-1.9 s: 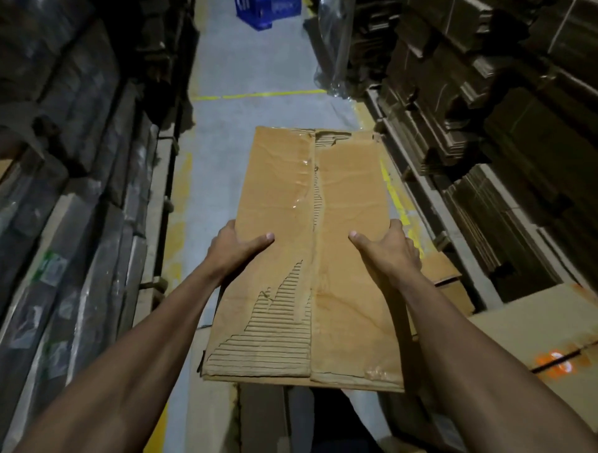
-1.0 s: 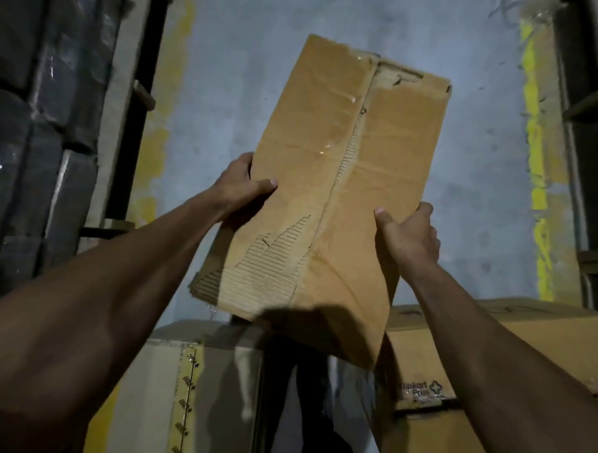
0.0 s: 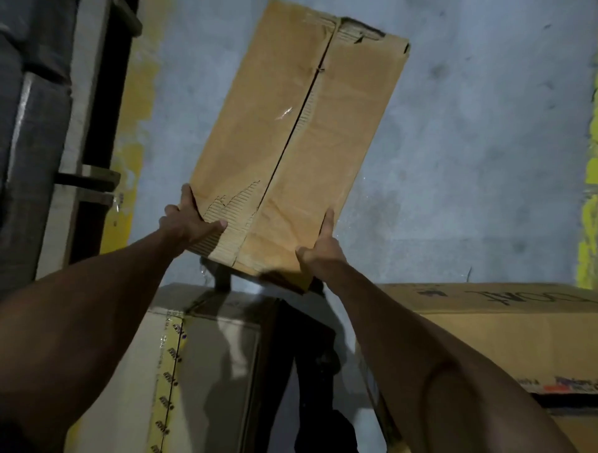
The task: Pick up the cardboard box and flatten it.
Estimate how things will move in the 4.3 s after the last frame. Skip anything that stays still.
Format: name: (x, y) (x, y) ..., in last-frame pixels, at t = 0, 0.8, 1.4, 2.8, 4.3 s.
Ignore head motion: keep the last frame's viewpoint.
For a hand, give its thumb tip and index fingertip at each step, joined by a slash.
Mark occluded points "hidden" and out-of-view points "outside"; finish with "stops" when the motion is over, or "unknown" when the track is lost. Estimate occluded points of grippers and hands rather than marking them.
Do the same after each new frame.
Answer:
brown cardboard box with torn top: (297, 149) (315, 165) stops
beige cardboard box with yellow tape: (187, 375) (187, 375) (187, 375) (200, 447) outside
left hand: (227, 226)/(185, 188) (166, 362)/(164, 339) outside outside outside
right hand: (300, 248)/(332, 207) (253, 352)/(278, 320) outside outside outside

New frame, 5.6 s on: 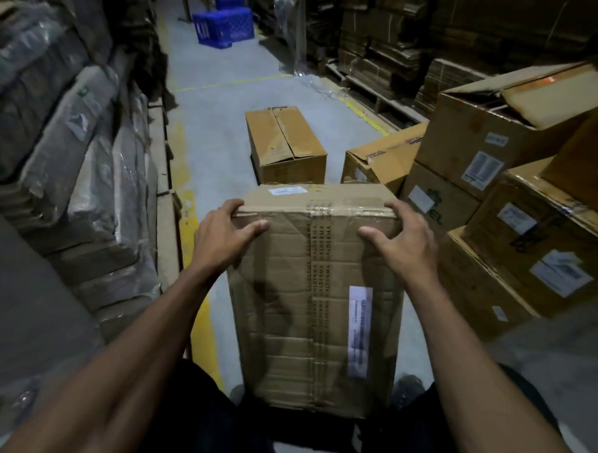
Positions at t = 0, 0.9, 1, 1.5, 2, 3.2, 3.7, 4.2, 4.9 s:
beige cardboard box with yellow tape: (316, 297) (331, 274) (328, 272) (315, 266) (316, 252) (313, 290) (311, 287) (308, 290) (294, 268)
left hand: (268, 222)/(243, 202) (290, 287)/(275, 292) (284, 275)/(268, 285) (282, 271)/(262, 280) (276, 307)/(258, 305) (318, 337)/(318, 320) (280, 300)/(267, 292) (262, 313)/(245, 310) (243, 291)/(236, 304)
right hand: (362, 227)/(384, 199) (360, 299)/(396, 279) (358, 290)/(393, 272) (350, 272)/(373, 263) (355, 311)/(374, 309) (339, 333)/(351, 305) (337, 330)/(348, 303) (337, 329)/(349, 300) (293, 308)/(290, 295)

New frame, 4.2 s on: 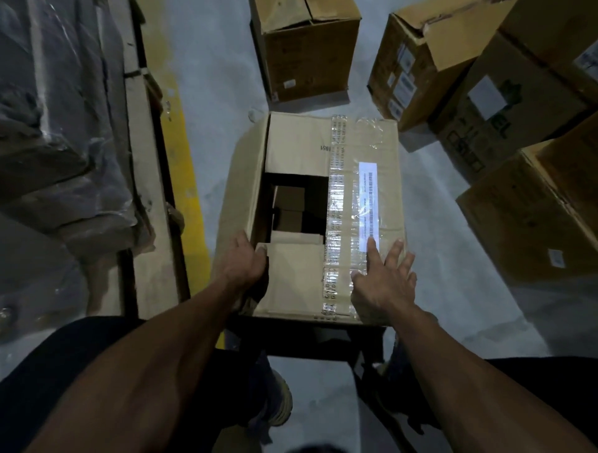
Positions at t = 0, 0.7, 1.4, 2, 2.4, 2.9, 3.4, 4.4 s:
beige cardboard box with yellow tape: (322, 219) (306, 190) (312, 188) (316, 192) (316, 179) (318, 177) (314, 176) (313, 202)
left hand: (262, 245)/(242, 238) (238, 215)/(232, 228) (239, 219)/(233, 229) (237, 219)/(237, 229) (241, 195)/(237, 207) (297, 199)/(285, 196) (294, 185)/(270, 206) (280, 286)/(282, 281)
right hand: (355, 270)/(374, 236) (302, 243)/(298, 224) (364, 200)/(372, 201) (379, 209)/(397, 217) (389, 202)/(397, 214) (331, 197)/(334, 202) (348, 194)/(356, 211) (334, 294)/(340, 290)

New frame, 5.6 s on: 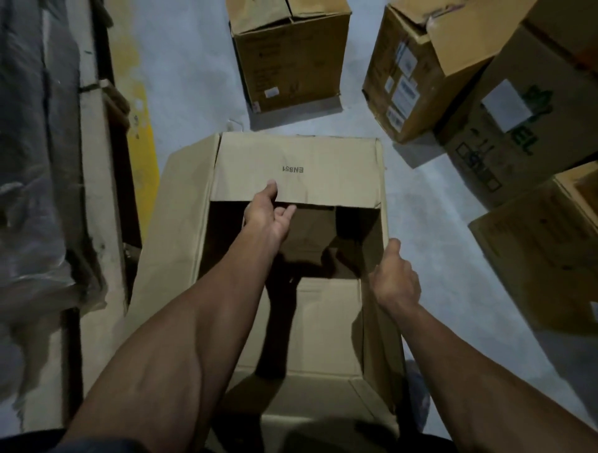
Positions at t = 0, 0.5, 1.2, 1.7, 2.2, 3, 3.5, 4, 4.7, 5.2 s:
beige cardboard box with yellow tape: (285, 290) (290, 244) (302, 269) (293, 263) (295, 270) (293, 272) (312, 270) (285, 223) (290, 245) (335, 230)
left hand: (280, 182)/(281, 184) (310, 101)/(297, 109) (305, 149)/(296, 139) (214, 241)/(181, 219) (211, 278)/(202, 283) (144, 265)/(114, 294) (273, 318)/(269, 262) (323, 361)/(320, 335) (310, 331)/(313, 280) (162, 286)/(148, 209)
right hand: (379, 271)/(389, 249) (379, 270)/(386, 249) (380, 269)/(388, 247) (383, 268)/(393, 249) (381, 285)/(392, 266) (476, 319)/(483, 282) (510, 308)/(511, 284) (464, 273)/(467, 259) (464, 269)/(463, 245) (507, 248)/(512, 229)

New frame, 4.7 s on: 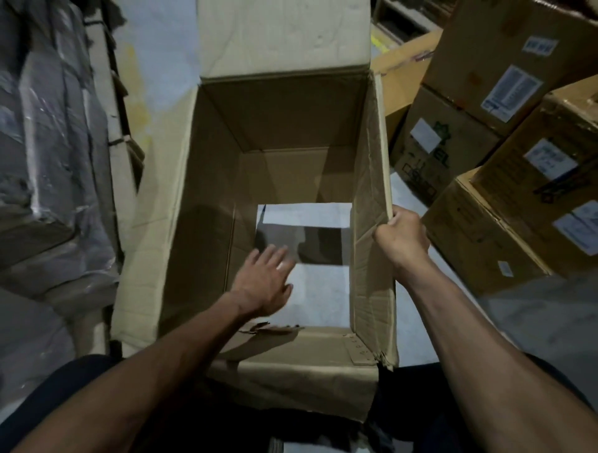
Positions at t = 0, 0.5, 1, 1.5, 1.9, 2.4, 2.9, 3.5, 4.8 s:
beige cardboard box with yellow tape: (278, 219) (303, 205) (359, 213) (372, 185) (293, 154) (241, 138) (285, 167) (257, 194) (219, 98)
left hand: (296, 278)/(296, 248) (203, 250)/(193, 204) (333, 288)/(308, 220) (307, 238)/(302, 226) (255, 143)/(236, 149) (177, 93)/(173, 110) (210, 142)/(204, 168) (211, 281)/(228, 278) (179, 183)/(166, 180)
right hand: (377, 221)/(377, 210) (395, 206)/(397, 196) (398, 195)/(405, 192) (374, 168)/(384, 160) (358, 182)/(382, 162) (344, 207)/(348, 211) (354, 208)/(358, 199) (330, 228)/(329, 217) (296, 133)/(300, 128)

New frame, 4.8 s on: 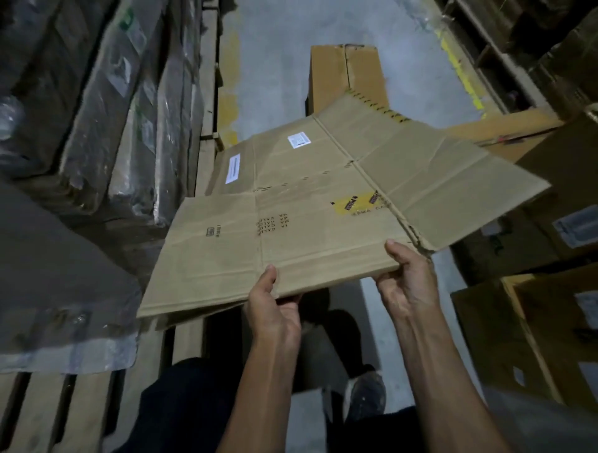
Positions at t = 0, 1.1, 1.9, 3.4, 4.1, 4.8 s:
beige cardboard box with yellow tape: (327, 201) hidden hidden hidden outside outside
right hand: (378, 246)/(381, 232) outside unknown

